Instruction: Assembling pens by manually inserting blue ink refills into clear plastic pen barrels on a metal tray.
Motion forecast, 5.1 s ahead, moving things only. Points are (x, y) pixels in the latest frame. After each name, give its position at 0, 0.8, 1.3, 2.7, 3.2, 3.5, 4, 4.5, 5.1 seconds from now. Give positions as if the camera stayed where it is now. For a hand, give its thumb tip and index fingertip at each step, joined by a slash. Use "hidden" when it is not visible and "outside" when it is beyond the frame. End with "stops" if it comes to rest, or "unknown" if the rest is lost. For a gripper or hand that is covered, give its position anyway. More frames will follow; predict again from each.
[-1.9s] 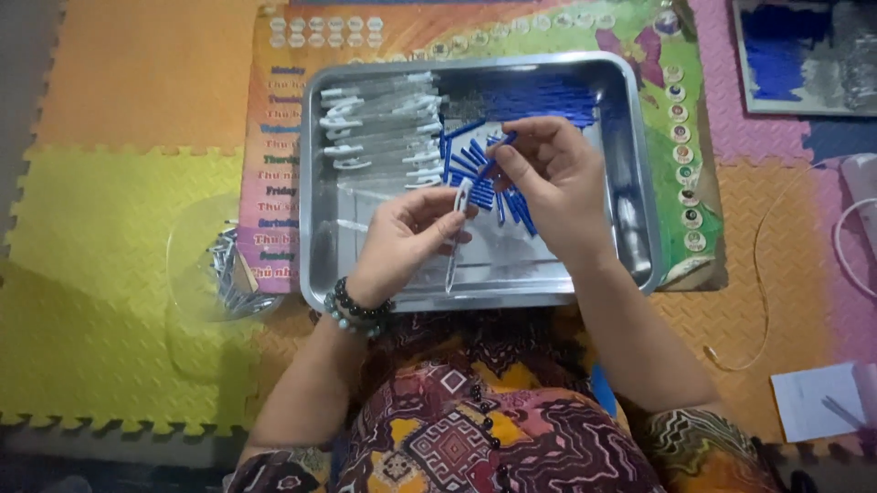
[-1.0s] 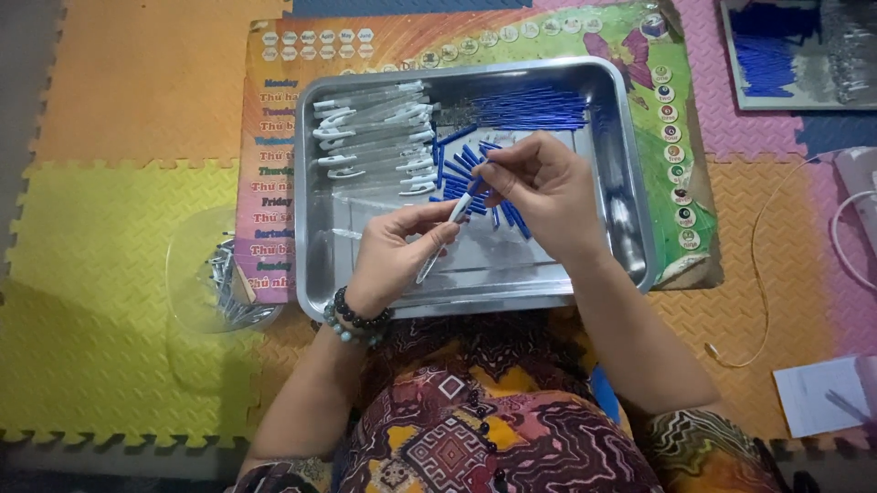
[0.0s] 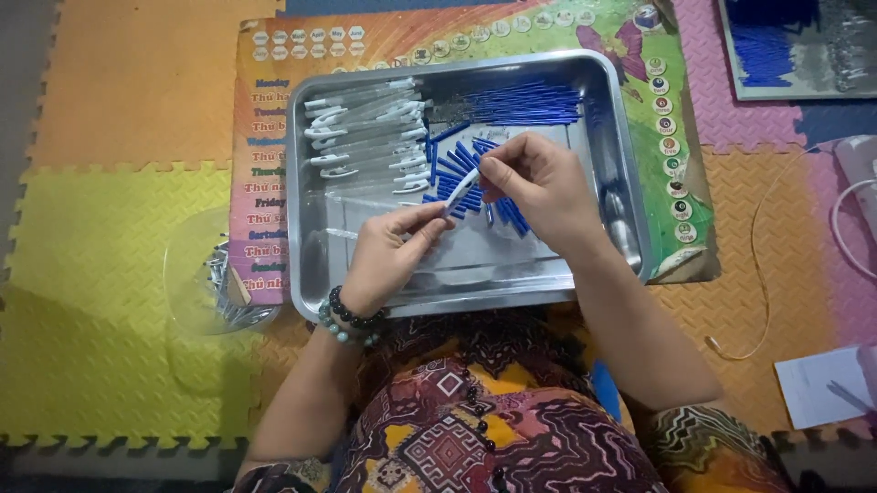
clear pen barrel with white clip: (444, 211) (446, 215) (357, 218) hidden hidden hidden hidden hidden hidden
clear pen barrel with white clip: (345, 234) (345, 234) (345, 234) (405, 221) (434, 237) (437, 230) (430, 235) (418, 206) (417, 207)
left hand: (443, 223)/(446, 205) (443, 226)/(449, 208) (376, 212)/(380, 189) (401, 230)/(407, 215) (433, 241)/(440, 223) (434, 237)/(442, 221) (429, 238)/(439, 223) (420, 207)/(429, 194) (415, 210)/(423, 193)
right hand: (486, 161)/(487, 164) (486, 167)/(486, 173) (494, 158)/(492, 152) (500, 125)/(497, 118) (451, 181)/(450, 166) (472, 177)/(463, 172) (538, 158)/(536, 157) (517, 128)/(520, 119) (514, 120)/(509, 121)

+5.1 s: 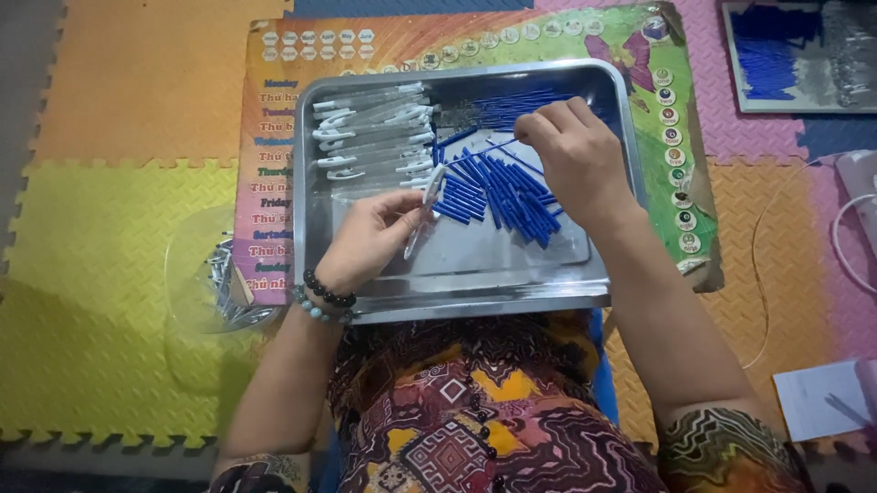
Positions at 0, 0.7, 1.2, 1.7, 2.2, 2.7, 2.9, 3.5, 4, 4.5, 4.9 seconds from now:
clear pen barrel with white clip: (425, 211) (428, 217) (428, 217) (441, 226) (443, 229) (444, 226) (442, 226) (441, 223) (430, 211) (179, 250) hidden
short blue plastic tube: hidden hidden (481, 157) (476, 153) (477, 162) (468, 166) (468, 167) (466, 170) hidden hidden hidden
thin blue ink refill: (491, 148) (456, 168) hidden hidden hidden hidden hidden hidden hidden hidden hidden
left hand: (423, 214)/(431, 198) (427, 219)/(440, 205) (427, 221)/(438, 208) (438, 229)/(450, 215) (442, 231)/(454, 218) (442, 229)/(451, 212) (442, 230)/(451, 214) (443, 231)/(450, 216) (431, 221)/(435, 204) (179, 273)/(172, 261) (232, 194)/(216, 174)
right hand: (523, 128)/(519, 129) (477, 161)/(472, 155) (494, 177)/(484, 157) (475, 166)/(483, 123) (475, 164)/(485, 138) (478, 163)/(472, 153) (478, 161)/(472, 157) (473, 173)/(471, 176) (496, 153)/(491, 140) (514, 146)/(519, 148) (517, 145)/(522, 146)

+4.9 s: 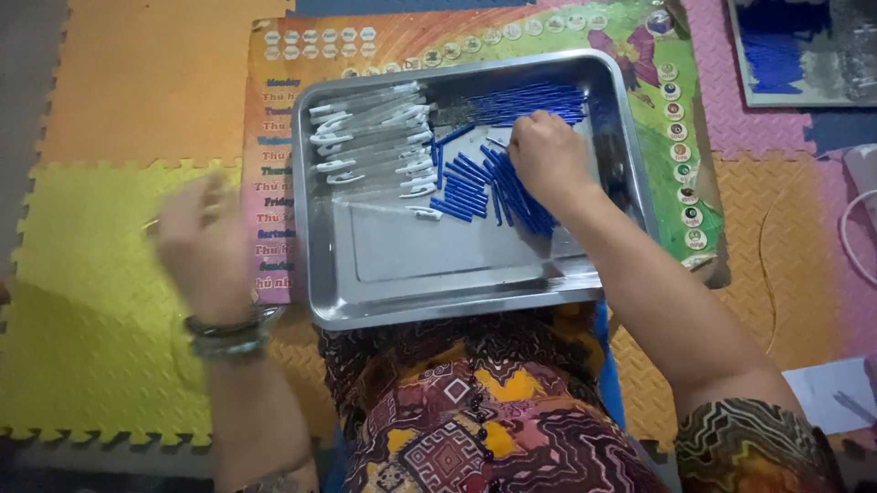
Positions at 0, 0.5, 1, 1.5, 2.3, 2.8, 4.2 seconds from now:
clear pen barrel with white clip: (397, 210) (401, 211) (446, 206) (443, 205) (427, 199) stops
left hand: (234, 195)/(219, 175) (387, 222)/(395, 212) (449, 211)/(450, 189) (447, 215)/(448, 194) (430, 216)/(430, 189) (433, 217)/(434, 193) (432, 209)/(424, 175)
right hand: (518, 141)/(523, 142) (510, 133)/(498, 111) (477, 145)/(480, 132) (514, 140)/(514, 132) (508, 127)/(499, 122) (511, 126)/(501, 124) (502, 210)/(503, 201)

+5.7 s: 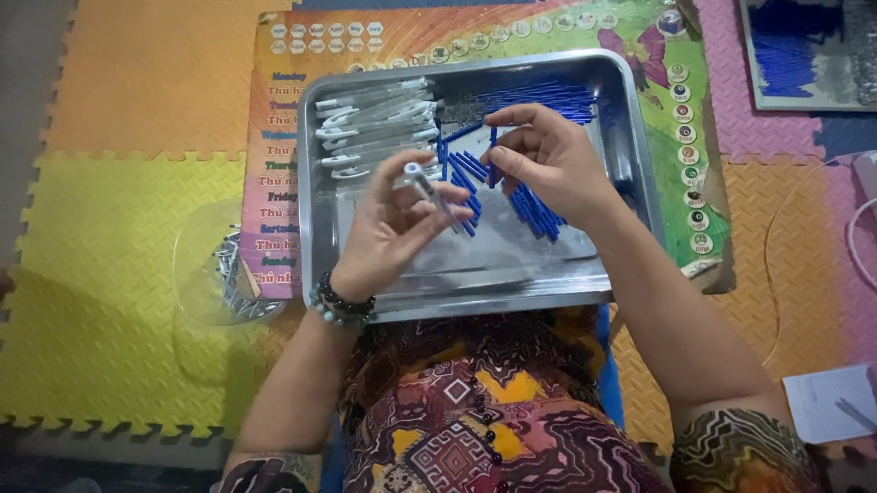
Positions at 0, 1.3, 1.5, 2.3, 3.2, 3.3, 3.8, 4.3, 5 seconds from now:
clear pen barrel with white clip: (436, 200) (418, 183) (418, 182) (443, 211) (448, 212) (447, 212) (447, 212) (447, 220) (447, 223)
thin blue ink refill: (441, 207) (428, 194) (428, 193) hidden hidden hidden hidden hidden hidden
left hand: (450, 214)/(430, 145) (413, 184)/(419, 138) (414, 183)/(417, 138) (450, 213)/(455, 175) (451, 223)/(462, 192) (452, 221)/(461, 192) (449, 219)/(456, 192) (449, 219)/(457, 198) (452, 223)/(455, 201)
right hand: (494, 154)/(491, 120) (502, 152)/(489, 120) (504, 151)/(490, 118) (497, 163)/(488, 146) (498, 148)/(487, 124) (497, 150)/(497, 135) (489, 156)/(481, 153) (486, 165)/(480, 167) (481, 161)/(494, 178)

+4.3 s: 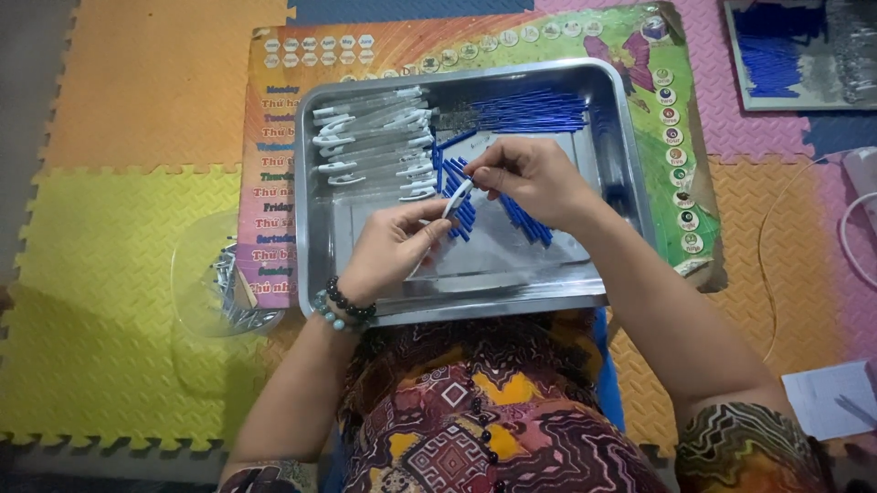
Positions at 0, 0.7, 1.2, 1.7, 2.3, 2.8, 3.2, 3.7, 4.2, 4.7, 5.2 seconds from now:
clear pen barrel with white clip: (441, 226) (442, 228) (443, 232) (445, 228) (441, 227) (203, 218) hidden hidden hidden hidden hidden
clear pen barrel with white clip: hidden hidden hidden hidden hidden (389, 195) (389, 195) (398, 201) (435, 196) (438, 201) (422, 197)
left hand: (444, 224)/(451, 204) (447, 228)/(449, 206) (451, 228)/(458, 206) (451, 226)/(458, 204) (449, 224)/(454, 202) (207, 234)/(202, 216) (200, 206)/(186, 180) (370, 185)/(371, 164) (426, 208)/(436, 195) (429, 210)/(439, 198) (423, 204)/(429, 183)
right hand: (478, 171)/(473, 173) (474, 167)/(487, 184) (476, 176)/(472, 180) (476, 174)/(473, 173) (480, 175)/(476, 177) (517, 145)/(511, 128) (512, 141)/(516, 138) (497, 134)/(496, 133) (485, 135)/(479, 136) (467, 159)/(461, 154) (543, 147)/(547, 146)

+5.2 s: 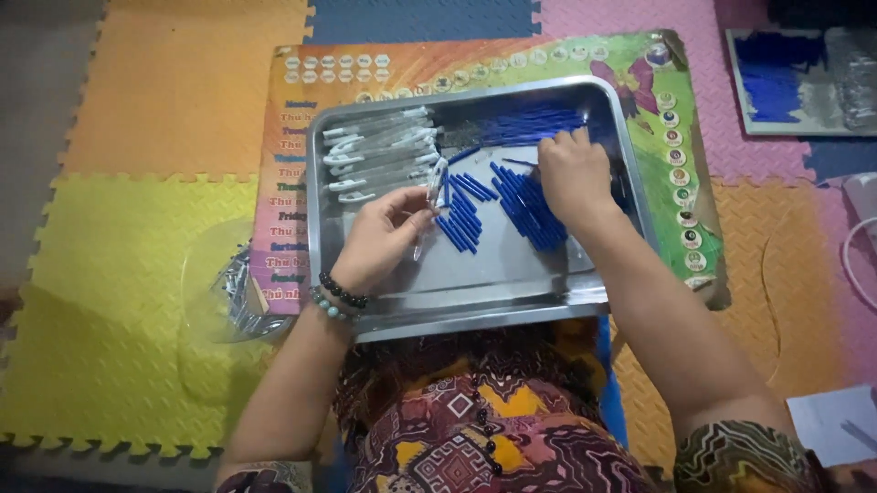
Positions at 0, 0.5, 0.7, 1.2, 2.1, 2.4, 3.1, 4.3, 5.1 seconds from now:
clear pen barrel with white clip: (429, 208) (426, 203) (427, 206) (436, 211) (433, 214) (436, 213) (441, 212) (441, 212) (278, 171)
short blue plastic tube: hidden hidden hidden hidden (505, 158) (477, 172) (484, 175) hidden hidden
thin blue ink refill: hidden (499, 145) (494, 151) (479, 166) hidden hidden hidden hidden hidden
left hand: (430, 215)/(436, 195) (421, 218)/(425, 194) (421, 221)/(430, 195) (429, 225)/(435, 202) (429, 219)/(437, 198) (430, 222)/(438, 203) (434, 226)/(444, 205) (434, 226)/(445, 207) (286, 192)/(280, 165)
right hand: (548, 161)/(552, 160) (528, 134)/(522, 133) (519, 134)/(514, 136) (497, 151)/(492, 152) (514, 168)/(515, 155) (487, 168)/(483, 164) (499, 169)/(501, 158) (482, 183)/(481, 183) (526, 152)/(520, 144)

